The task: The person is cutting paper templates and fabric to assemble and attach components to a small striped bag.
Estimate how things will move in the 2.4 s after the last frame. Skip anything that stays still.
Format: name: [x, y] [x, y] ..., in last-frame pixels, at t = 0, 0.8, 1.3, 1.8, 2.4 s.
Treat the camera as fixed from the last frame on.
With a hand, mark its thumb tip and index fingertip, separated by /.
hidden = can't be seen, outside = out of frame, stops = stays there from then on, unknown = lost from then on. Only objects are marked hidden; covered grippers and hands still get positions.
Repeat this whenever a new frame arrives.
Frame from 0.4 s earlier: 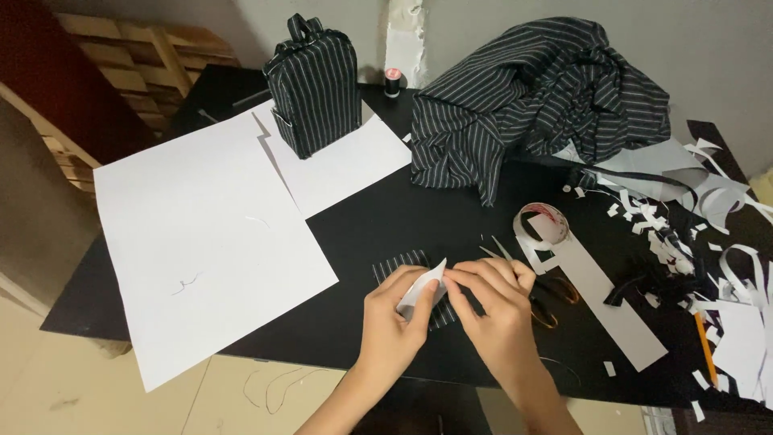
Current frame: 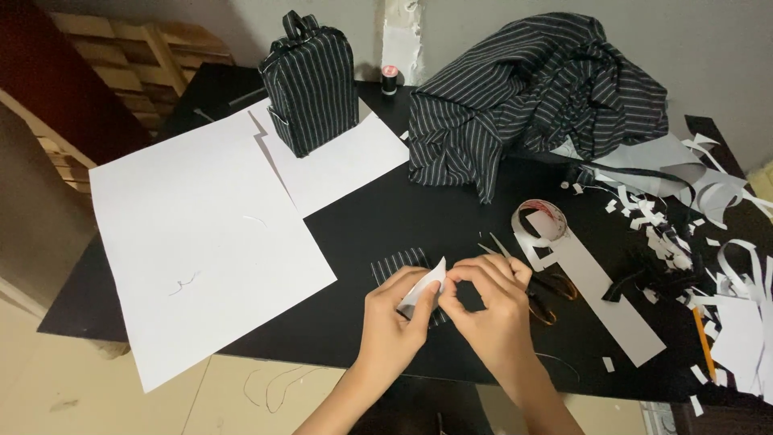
small white paper rectangle: [423, 288] [424, 299] [437, 297] [435, 296] [442, 282]
left hand: [436, 283]/[447, 284] [438, 287]/[452, 285] [439, 281]/[452, 273] [446, 289]/[457, 286] [407, 269]/[413, 275]
right hand: [449, 274]/[450, 285] [441, 277]/[445, 287] [449, 276]/[448, 271] [456, 277]/[458, 288] [640, 253]/[631, 263]

